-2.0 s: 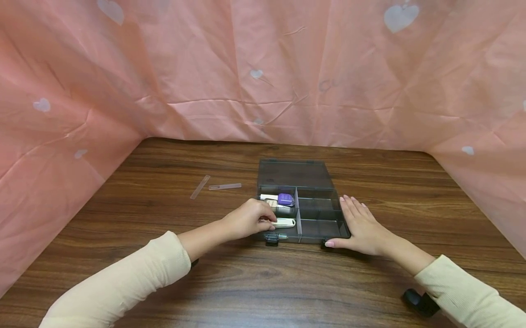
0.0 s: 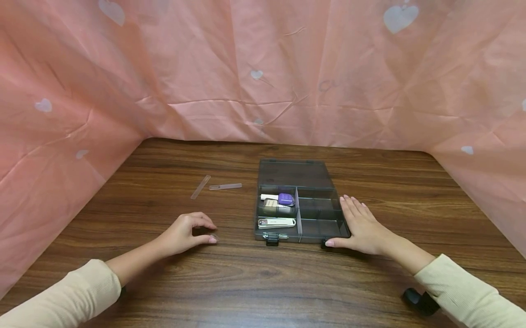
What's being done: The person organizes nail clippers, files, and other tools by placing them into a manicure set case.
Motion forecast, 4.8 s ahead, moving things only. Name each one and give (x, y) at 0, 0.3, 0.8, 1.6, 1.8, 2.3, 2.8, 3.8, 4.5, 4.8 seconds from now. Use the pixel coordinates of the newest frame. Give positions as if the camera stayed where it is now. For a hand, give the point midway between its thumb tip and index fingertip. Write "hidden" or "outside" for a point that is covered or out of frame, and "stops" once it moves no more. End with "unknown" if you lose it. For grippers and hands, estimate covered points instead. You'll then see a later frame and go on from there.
small clear plastic piece: hidden (213, 237) (214, 237) (217, 232) (220, 230) (230, 228) (243, 227) (282, 224) (310, 224) hidden
left hand: (221, 235) (220, 237) (218, 239) (222, 233) (225, 232) (234, 230) (247, 228) (285, 225) (314, 224) unknown

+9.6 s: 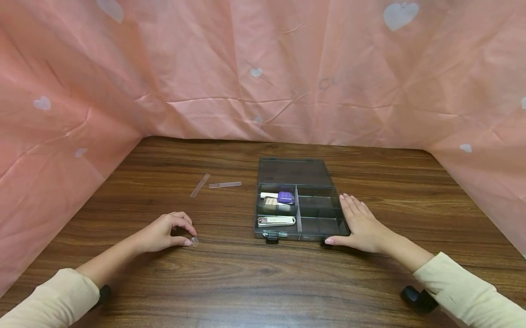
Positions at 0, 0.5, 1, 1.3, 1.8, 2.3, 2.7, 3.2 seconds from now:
small clear plastic piece: (194, 241) (197, 238) (202, 233) (206, 227) (220, 224) (232, 220) (243, 218) (260, 217)
left hand: (199, 241) (200, 240) (204, 233) (207, 229) (222, 226) (233, 223) (245, 220) (261, 218)

